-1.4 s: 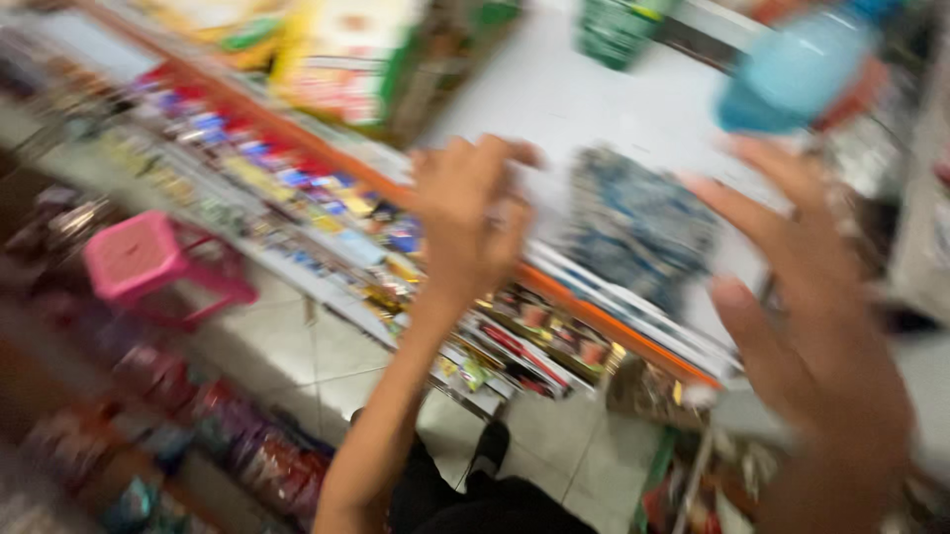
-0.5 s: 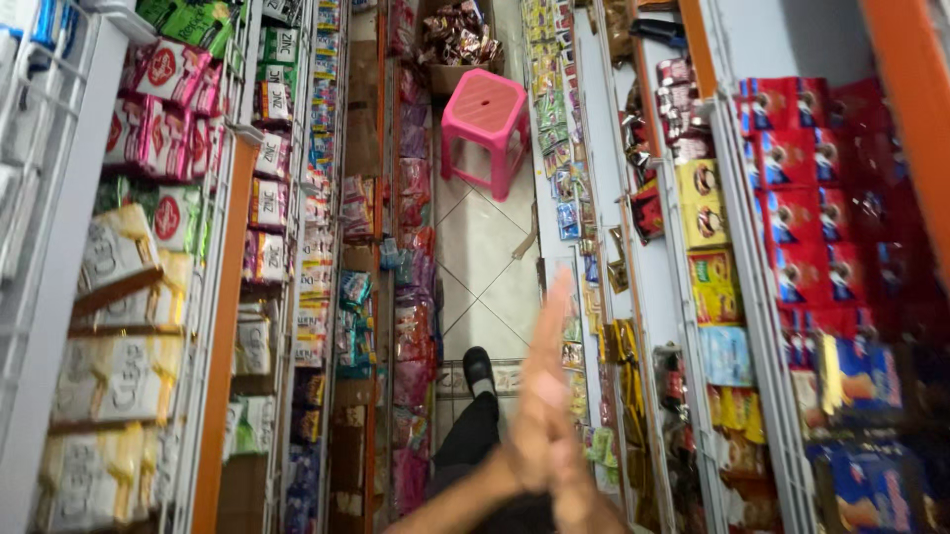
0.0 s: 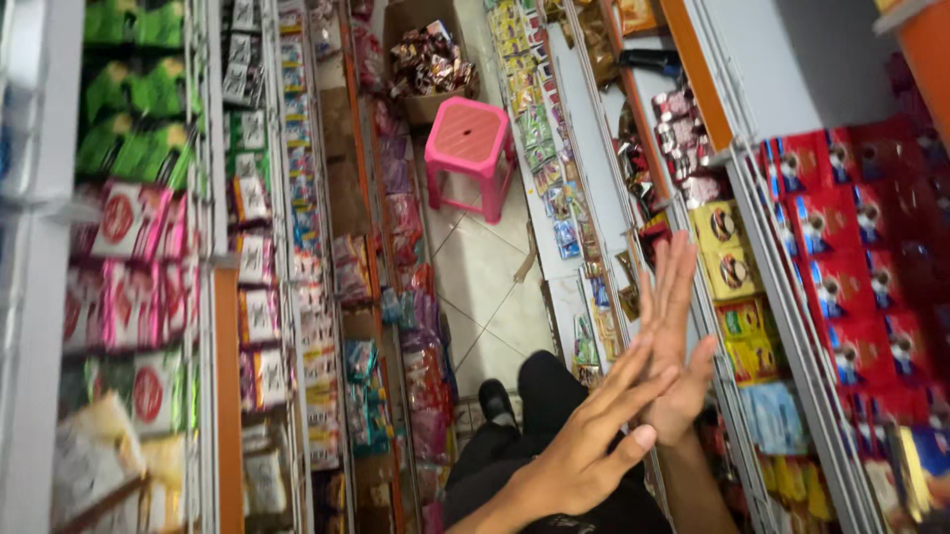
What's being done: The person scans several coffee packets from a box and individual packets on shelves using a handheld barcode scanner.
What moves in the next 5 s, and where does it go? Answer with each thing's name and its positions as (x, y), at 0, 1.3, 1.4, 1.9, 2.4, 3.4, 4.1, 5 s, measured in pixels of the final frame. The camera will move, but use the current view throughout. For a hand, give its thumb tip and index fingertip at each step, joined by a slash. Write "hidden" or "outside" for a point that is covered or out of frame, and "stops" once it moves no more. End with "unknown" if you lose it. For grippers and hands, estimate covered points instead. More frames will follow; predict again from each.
black handheld barcode scanner: (650, 62) (650, 62) (650, 62) (650, 62) (634, 56) (591, 85) (539, 50) (469, 59)
left hand: (648, 426)/(667, 366) (461, 59)/(489, 20) (452, 47)/(479, 8) outside (612, 72)/(614, 73) (551, 87)/(575, 58) (457, 95)/(456, 82) (415, 161)/(410, 151)

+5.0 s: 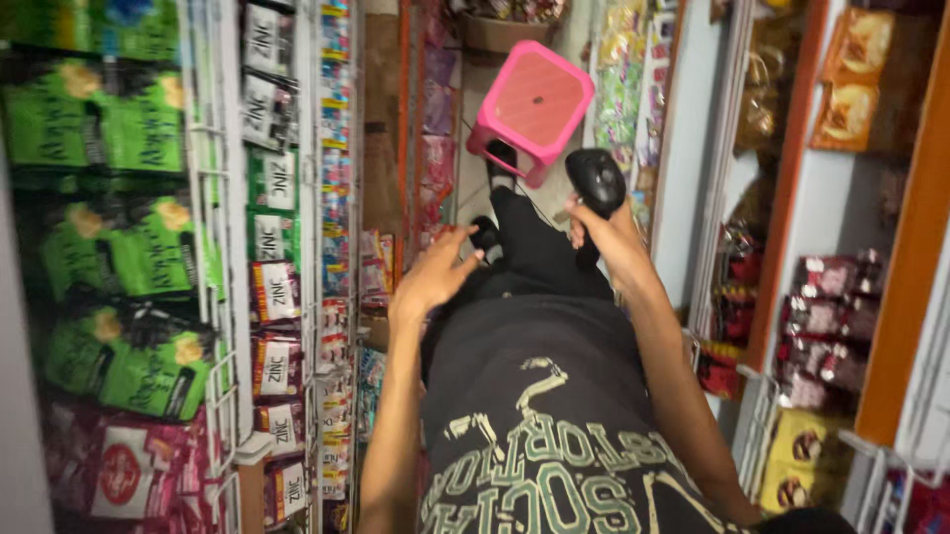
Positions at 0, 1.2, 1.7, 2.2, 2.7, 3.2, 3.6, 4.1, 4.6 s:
black handheld barcode scanner: (595, 187) (571, 260) (615, 314) (603, 320) (547, 260) (501, 194) (493, 56) outside outside
left hand: (480, 253)/(474, 224) (534, 305)/(529, 264) (594, 375)/(595, 349) (578, 358)/(579, 331) (463, 229)/(468, 210) (466, 175)/(493, 164) (455, 61)/(471, 61) outside (551, 6)/(552, 22)
right hand: (568, 206)/(573, 205) (550, 274)/(555, 270) (594, 324)/(597, 321) (583, 333)/(586, 333) (550, 284)/(562, 273) (488, 226)/(491, 202) (488, 103)/(490, 87) outside outside/(562, 3)

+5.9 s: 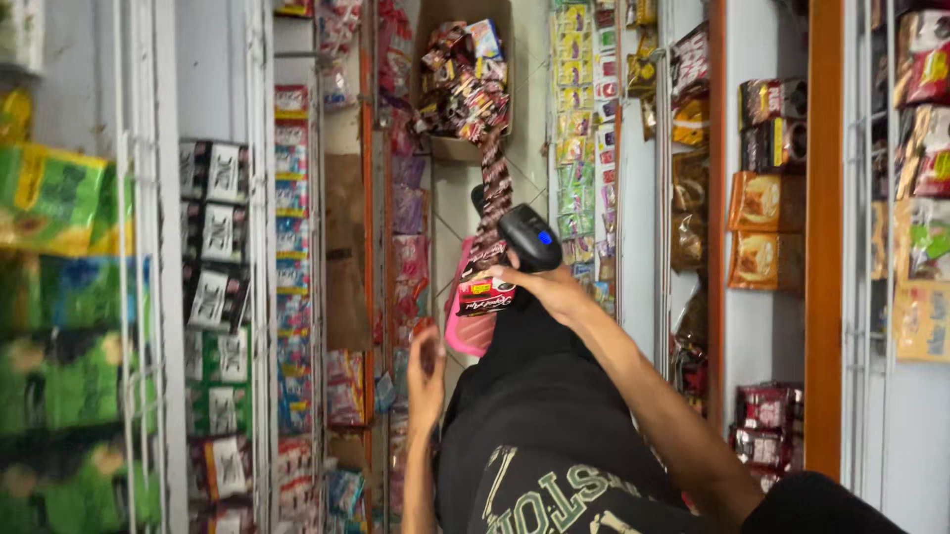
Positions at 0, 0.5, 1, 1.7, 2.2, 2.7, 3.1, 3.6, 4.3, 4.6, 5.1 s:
black handheld barcode scanner: (528, 240) (480, 277) (440, 358) (424, 462) (433, 470) (435, 410) (482, 343) (531, 111) outside outside outside
strip of red and black coffee sachets: (488, 245) (467, 375) (359, 412) (336, 423) (315, 464) (322, 464) (345, 387) (456, 166) outside outside outside
left hand: (439, 345)/(437, 331) (474, 399)/(468, 390) (336, 419)/(345, 393) (340, 459)/(349, 417) (302, 505)/(317, 446) (300, 506)/(322, 446) (315, 430)/(324, 385) (471, 198)/(463, 182) outside outside outside
right hand: (495, 273)/(508, 256) (455, 317)/(462, 297) (427, 396)/(441, 387) (423, 502)/(450, 490) (444, 503)/(464, 488) (431, 459)/(427, 428) (452, 392)/(453, 366) (486, 156)/(499, 141) outside outside outside

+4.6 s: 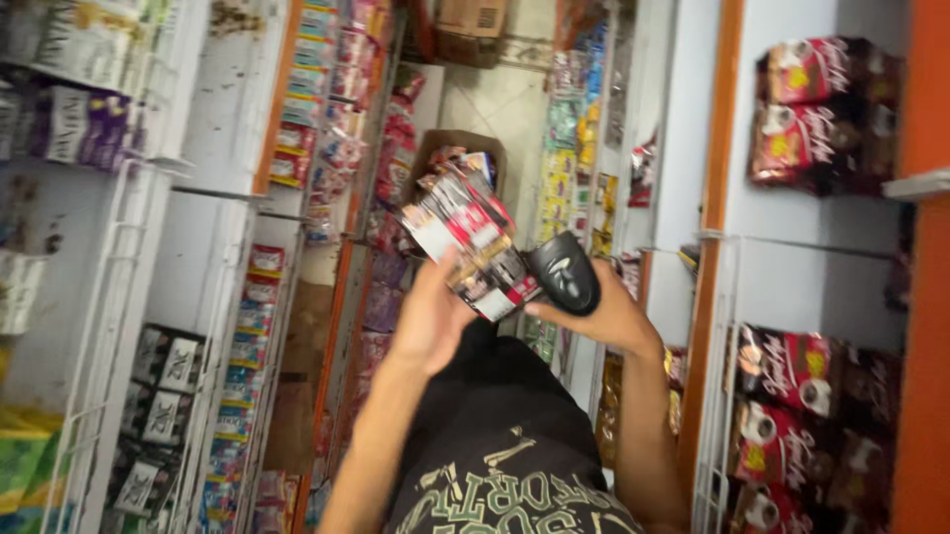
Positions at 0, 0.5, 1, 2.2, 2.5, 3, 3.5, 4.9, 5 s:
black handheld barcode scanner: (564, 274) (618, 282) (570, 286) (538, 448) (542, 476) (428, 496) (458, 496) (384, 493) (411, 486)
strip of red and black coffee sachets: (469, 242) (527, 236) (496, 239) (483, 380) (482, 425) (437, 391) (409, 434) (345, 398) (348, 420)
left hand: (451, 251)/(480, 234) (511, 235)/(532, 223) (479, 251)/(508, 243) (446, 375)/(492, 376) (449, 394)/(482, 395) (400, 389)/(438, 385) (359, 439)/(417, 413) (313, 373)/(374, 360) (312, 381)/(378, 377)
right hand: (531, 306)/(544, 264) (566, 285)/(589, 268) (536, 292)/(556, 286) (486, 431)/(508, 428) (497, 455)/(508, 460) (393, 514)/(417, 519) (410, 488)/(436, 481) (352, 504)/(370, 505) (370, 486)/(396, 474)

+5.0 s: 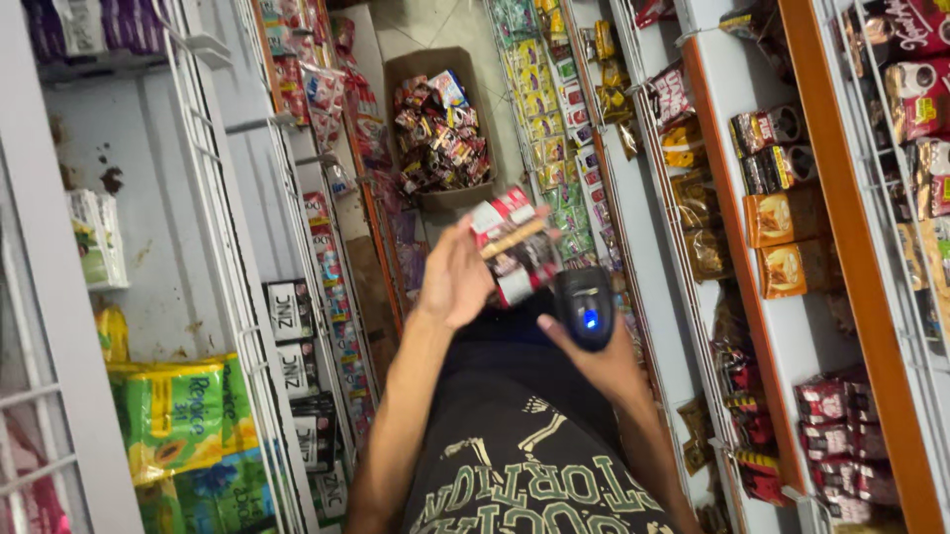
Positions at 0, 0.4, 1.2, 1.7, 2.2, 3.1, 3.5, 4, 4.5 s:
black handheld barcode scanner: (583, 307) (634, 271) (540, 316) (570, 294) (614, 292) (559, 290) (537, 295) (543, 312) (569, 279)
strip of red and black coffee sachets: (512, 246) (529, 244) (449, 217) (480, 238) (528, 256) (499, 218) (492, 208) (464, 204) (503, 231)
left hand: (465, 213)/(521, 196) (506, 243)/(534, 215) (391, 196)/(427, 157) (406, 202)/(473, 169) (455, 243)/(532, 216) (455, 211)/(488, 199) (455, 208)/(490, 188) (432, 206)/(463, 180) (429, 209)/(497, 194)
right hand: (543, 325)/(561, 307) (560, 275)/(579, 256) (519, 350)/(541, 345) (529, 319)/(544, 277) (552, 298)/(574, 289) (530, 319)/(549, 326) (512, 328)/(532, 328) (526, 344)/(552, 342) (535, 300)/(558, 252)

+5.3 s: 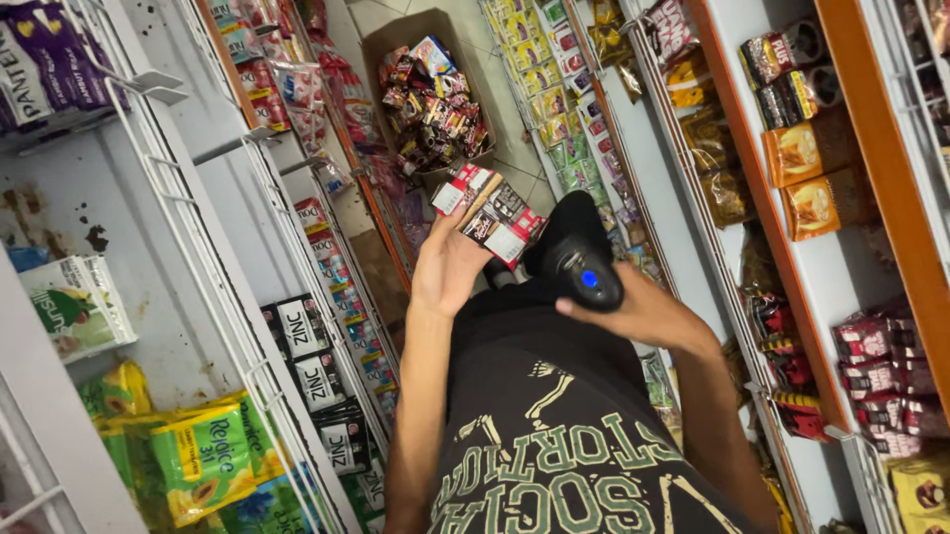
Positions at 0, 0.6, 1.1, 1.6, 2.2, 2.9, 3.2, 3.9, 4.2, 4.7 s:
black handheld barcode scanner: (583, 273) (567, 271) (623, 220) (737, 235) (870, 330) (678, 251) (690, 237) (791, 308) (714, 269) (680, 219)
strip of red and black coffee sachets: (488, 212) (483, 212) (539, 217) (612, 248) (646, 305) (564, 231) (579, 241) (606, 292) (589, 271) (590, 267)
left hand: (457, 208)/(481, 186) (454, 210)/(477, 189) (556, 237)/(544, 207) (569, 256)/(562, 229) (504, 211)/(503, 194) (591, 255)/(594, 229) (568, 242)/(565, 203) (526, 210)/(554, 194) (531, 217)/(517, 171) (617, 319)/(615, 219)
right hand: (558, 306)/(575, 291) (549, 301)/(565, 294) (570, 269)/(586, 227) (667, 281)/(688, 247) (779, 345)/(801, 292) (625, 274)/(630, 244) (627, 259)/(651, 247) (688, 327)/(725, 294) (660, 299)/(686, 285) (635, 260)/(656, 253)

